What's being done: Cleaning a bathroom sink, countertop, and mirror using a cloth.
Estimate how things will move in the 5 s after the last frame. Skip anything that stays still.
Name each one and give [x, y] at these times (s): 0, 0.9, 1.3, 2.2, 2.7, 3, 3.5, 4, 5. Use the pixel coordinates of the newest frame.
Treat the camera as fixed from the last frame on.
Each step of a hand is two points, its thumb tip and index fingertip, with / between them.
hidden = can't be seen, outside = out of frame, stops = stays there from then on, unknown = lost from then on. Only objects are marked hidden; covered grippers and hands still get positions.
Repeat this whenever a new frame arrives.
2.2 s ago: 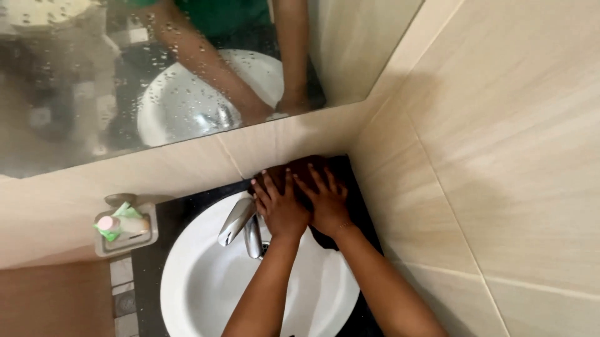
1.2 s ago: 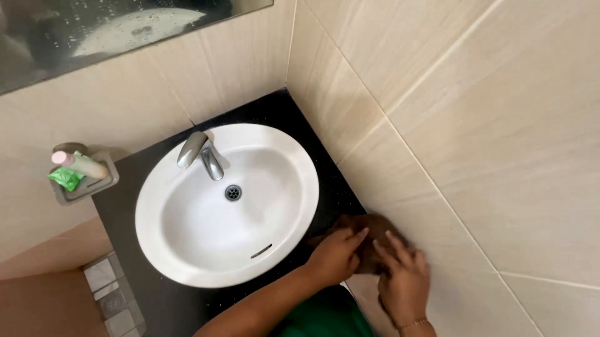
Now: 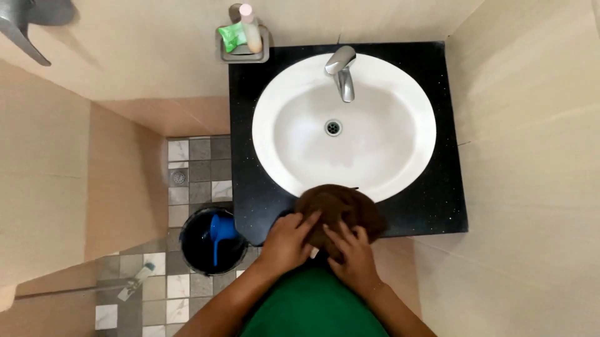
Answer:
brown cloth: [339, 213] [329, 153] [324, 159] [234, 179] [269, 196] [259, 186] [267, 89] [265, 90] [318, 206]
left hand: [311, 243]/[320, 211] [311, 152]/[310, 139] [316, 170]/[311, 142] [214, 211]/[221, 169] [265, 239]/[259, 201] [247, 214]/[249, 184] [276, 111]/[253, 84] [254, 97]/[246, 80] [310, 243]/[302, 225]
right hand: [330, 256]/[324, 226] [334, 168]/[329, 127] [327, 177]/[323, 145] [259, 208]/[240, 172] [290, 224]/[266, 203] [291, 202]/[258, 178] [281, 116]/[270, 86] [269, 98]/[265, 71] [336, 238]/[319, 214]

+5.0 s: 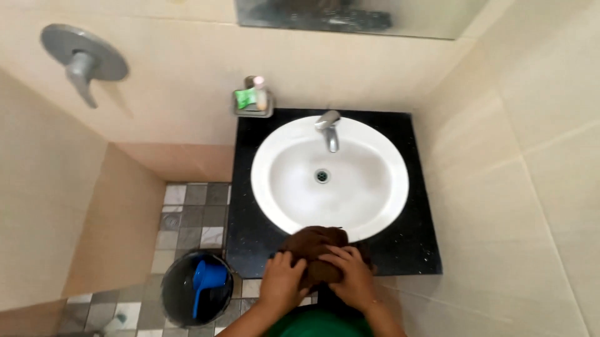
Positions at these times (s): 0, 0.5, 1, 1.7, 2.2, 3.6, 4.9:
brown cloth: [317, 250] [398, 254] [417, 152] [377, 129] [417, 201] [378, 202] outside
left hand: [309, 288]/[302, 268] [380, 274]/[386, 257] [390, 163]/[406, 144] [383, 152]/[373, 130] [405, 215]/[416, 199] [378, 189]/[356, 165] outside
right hand: [334, 282]/[319, 257] [405, 286]/[402, 255] [408, 178]/[431, 152] [385, 156]/[387, 127] [394, 237]/[416, 210] [396, 211]/[395, 184] outside

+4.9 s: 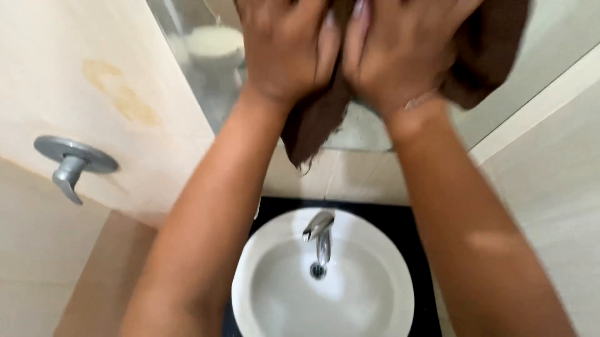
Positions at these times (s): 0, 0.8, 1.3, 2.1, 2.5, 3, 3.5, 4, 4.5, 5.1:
brown cloth: [356, 56] outside [312, 135] [284, 163] [341, 229] [344, 234] [410, 269] outside outside [409, 325]
left hand: [332, 31]/outside outside [299, 150]/[297, 133] [268, 188]/[265, 166] [328, 234]/[339, 212] [336, 246]/[351, 234] [394, 291]/[406, 285] outside outside outside/[411, 329]
right hand: [357, 20]/outside outside [337, 156]/[317, 148] [299, 178]/[280, 169] [360, 235]/[350, 212] [363, 249]/[364, 229] [428, 304]/[430, 273] outside outside outside/[416, 336]

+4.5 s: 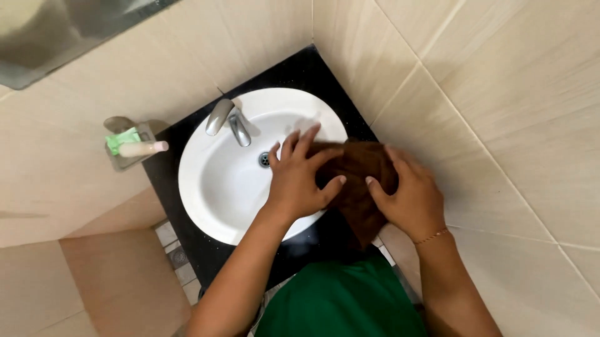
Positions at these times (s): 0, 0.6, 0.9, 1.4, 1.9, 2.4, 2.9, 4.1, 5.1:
brown cloth: [356, 183] [346, 147] [343, 135] [314, 125] [314, 128] [315, 130] [317, 129] [256, 178] [289, 208]
small bottle with pink cap: [142, 149] [142, 149] [142, 149] [151, 159] [140, 151] [134, 150] stops
left hand: [341, 181]/[341, 156] [349, 185]/[348, 148] [341, 174]/[346, 148] [159, 170]/[138, 148] [144, 154]/[123, 144] [146, 154]/[113, 146] [148, 155]/[113, 148] [247, 205]/[226, 188] [282, 222]/[277, 211]
right hand: [370, 184]/[387, 149] [355, 187]/[354, 150] [361, 175]/[357, 141] [320, 134]/[327, 104] [329, 134]/[328, 104] [331, 136]/[327, 105] [335, 137]/[330, 105] [287, 198]/[265, 170] [298, 206]/[291, 198]

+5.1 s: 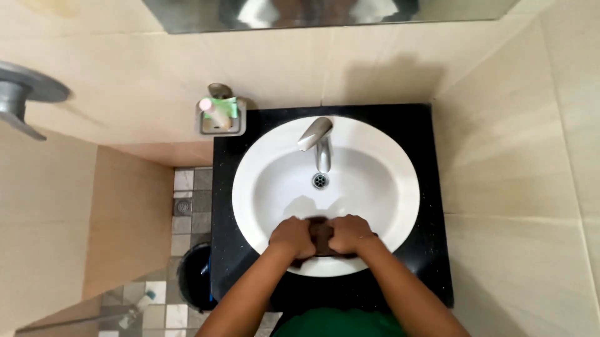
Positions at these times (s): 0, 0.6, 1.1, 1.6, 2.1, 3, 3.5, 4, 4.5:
brown cloth: [321, 237] [337, 194] [357, 262] [403, 214] [326, 215] [256, 236] [238, 211] [309, 196] [305, 212]
left hand: [309, 248]/[306, 231] [319, 218]/[326, 192] [335, 252]/[335, 254] [373, 233]/[388, 204] [301, 225]/[314, 206] [234, 247]/[234, 238] [247, 236]/[225, 214] [294, 222]/[289, 206] [307, 231]/[302, 216]
right hand: [333, 242]/[326, 228] [354, 206]/[344, 186] [389, 258]/[370, 244] [415, 240]/[414, 208] [355, 239]/[339, 213] [285, 225]/[267, 209] [269, 228]/[252, 206] [331, 207]/[316, 191] [325, 229]/[321, 213]

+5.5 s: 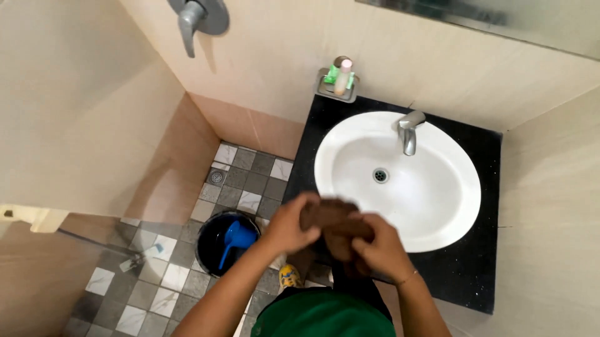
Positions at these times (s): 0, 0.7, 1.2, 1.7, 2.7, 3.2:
brown cloth: [335, 227] [328, 190] [323, 174] [448, 159] [522, 239] [484, 243]
left hand: [316, 229]/[316, 201] [337, 213]/[333, 183] [336, 228]/[329, 195] [344, 236]/[339, 202] [480, 242]/[502, 223] [438, 275]/[466, 246]
right hand: [360, 242]/[351, 216] [335, 233]/[343, 198] [354, 198]/[330, 184] [512, 174]/[505, 160] [533, 287]/[520, 263] [462, 285]/[472, 258]

